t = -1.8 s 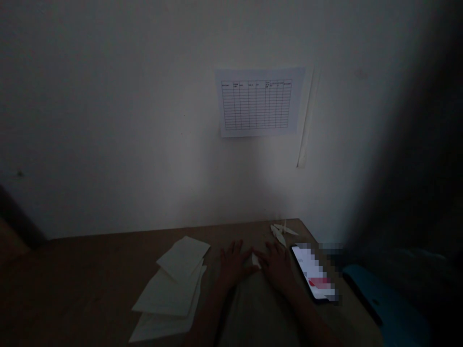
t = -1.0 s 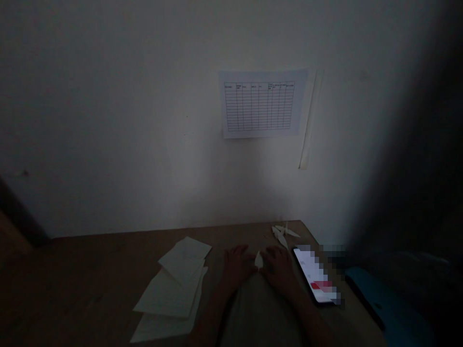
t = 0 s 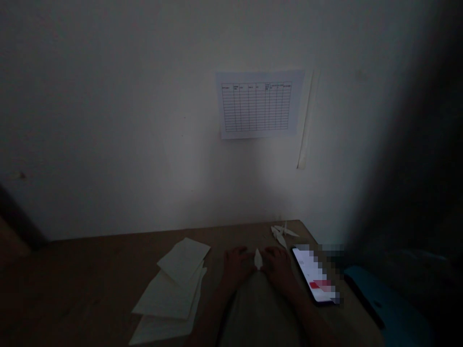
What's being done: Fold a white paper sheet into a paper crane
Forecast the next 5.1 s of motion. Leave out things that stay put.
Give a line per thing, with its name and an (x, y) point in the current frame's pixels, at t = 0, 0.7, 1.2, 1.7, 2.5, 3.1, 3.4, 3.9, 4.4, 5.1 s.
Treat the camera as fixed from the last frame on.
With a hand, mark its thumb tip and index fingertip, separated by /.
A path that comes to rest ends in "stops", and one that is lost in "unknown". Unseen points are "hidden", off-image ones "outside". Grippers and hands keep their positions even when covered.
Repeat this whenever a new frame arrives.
left hand: (254, 270)/(254, 255) (254, 268)/(255, 260) (254, 265)/(257, 258) (255, 271)/(257, 265) stops
right hand: (266, 268)/(260, 253) (267, 268)/(260, 251) (265, 265)/(259, 261) (270, 269)/(261, 265) (267, 269)/(257, 267) (266, 267)/(257, 268) (268, 267)/(260, 267) stops

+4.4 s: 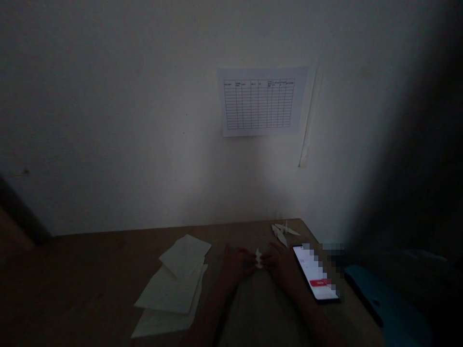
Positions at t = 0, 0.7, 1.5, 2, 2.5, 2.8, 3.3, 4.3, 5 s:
left hand: (255, 269)/(259, 265) (255, 264)/(257, 265) (255, 266)/(254, 252) (255, 265)/(254, 250) (251, 260)/(251, 247) (251, 259)/(251, 253) (256, 268)/(254, 256) (255, 268)/(256, 256) (255, 269)/(258, 260)
right hand: (267, 265)/(260, 265) (268, 266)/(262, 265) (267, 265)/(261, 253) (271, 256)/(266, 251) (267, 262)/(261, 261) (265, 264)/(259, 263) (266, 265)/(260, 257) (267, 264)/(264, 257) (268, 266)/(262, 262)

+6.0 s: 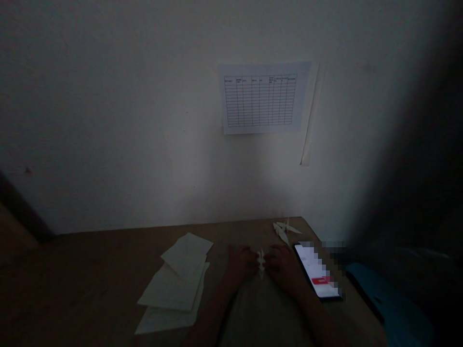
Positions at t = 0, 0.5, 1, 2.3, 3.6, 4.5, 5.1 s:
white folded paper crane: (261, 262) (261, 263) (262, 263) (261, 263) (260, 262) (261, 255) (261, 253)
left hand: (256, 270)/(260, 266) (257, 269)/(262, 265) (258, 268)/(260, 262) (257, 268)/(260, 265) (256, 266)/(256, 253) (258, 253)/(258, 253) (259, 256)/(260, 255)
right hand: (270, 268)/(262, 267) (268, 266)/(260, 266) (270, 264)/(263, 264) (266, 264)/(261, 265) (267, 266)/(264, 254) (267, 257)/(263, 245) (267, 256)/(263, 249)

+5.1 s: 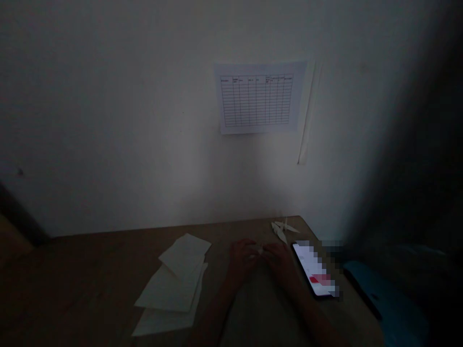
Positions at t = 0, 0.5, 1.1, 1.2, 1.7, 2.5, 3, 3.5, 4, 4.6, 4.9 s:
white folded paper crane: (259, 253) (260, 253) (259, 257) (259, 257) (260, 258) (260, 258) (261, 263) (263, 265) (263, 265) (262, 266) (262, 271)
right hand: (265, 256)/(261, 249) (265, 257)/(265, 254) (266, 255)/(265, 256) (266, 255)/(265, 256) (263, 258)/(264, 260) (267, 258)/(266, 257) (265, 259)/(264, 258) (266, 258)/(265, 259) (265, 260)/(264, 261) (266, 261)/(263, 258) (265, 261)/(263, 264)

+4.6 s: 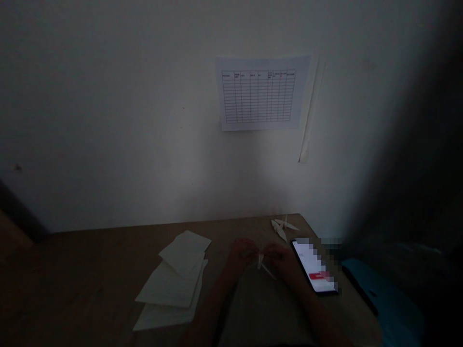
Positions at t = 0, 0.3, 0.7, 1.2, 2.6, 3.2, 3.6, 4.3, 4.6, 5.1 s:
white folded paper crane: (262, 263) (262, 268) (262, 265) (262, 267) (269, 261) (267, 257) (264, 255) (260, 245) (261, 250) (261, 253)
left hand: (258, 251)/(257, 254) (260, 254)/(259, 258) (259, 255)/(258, 250) (258, 254)/(258, 253) (261, 253)/(259, 252) (264, 256)/(264, 256) (256, 249)/(256, 249) (250, 243)/(251, 244) (247, 246)/(249, 240) (250, 251)/(249, 249)
right hand: (266, 258)/(262, 255) (265, 258)/(263, 261) (268, 254)/(265, 255) (266, 254)/(263, 251) (265, 249)/(266, 252) (266, 251)/(267, 251) (267, 249)/(268, 242) (270, 247)/(268, 248) stops

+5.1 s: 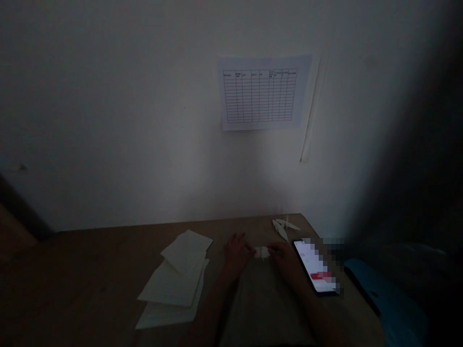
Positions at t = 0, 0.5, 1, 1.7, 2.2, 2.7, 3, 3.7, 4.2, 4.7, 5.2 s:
white folded paper crane: (262, 253) (261, 255) (261, 256) (260, 256) (260, 255) (259, 257) (259, 254) (258, 255) (258, 239) (270, 231) (268, 230)
left hand: (252, 250)/(250, 249) (253, 253)/(252, 254) (252, 253)/(252, 255) (250, 252)/(251, 253) (249, 252)/(250, 253) (248, 253)/(248, 254) (247, 251)/(248, 253) (245, 251)/(245, 251) (242, 244)/(241, 241) stops
right hand: (271, 248)/(269, 247) (268, 252)/(267, 253) (269, 253)/(269, 256) (270, 252)/(270, 258) (270, 252)/(271, 258) (270, 253)/(272, 259) (271, 252)/(272, 258) (270, 253)/(270, 256) (276, 248)/(272, 246) (278, 243)/(276, 239) (278, 241)/(275, 244)

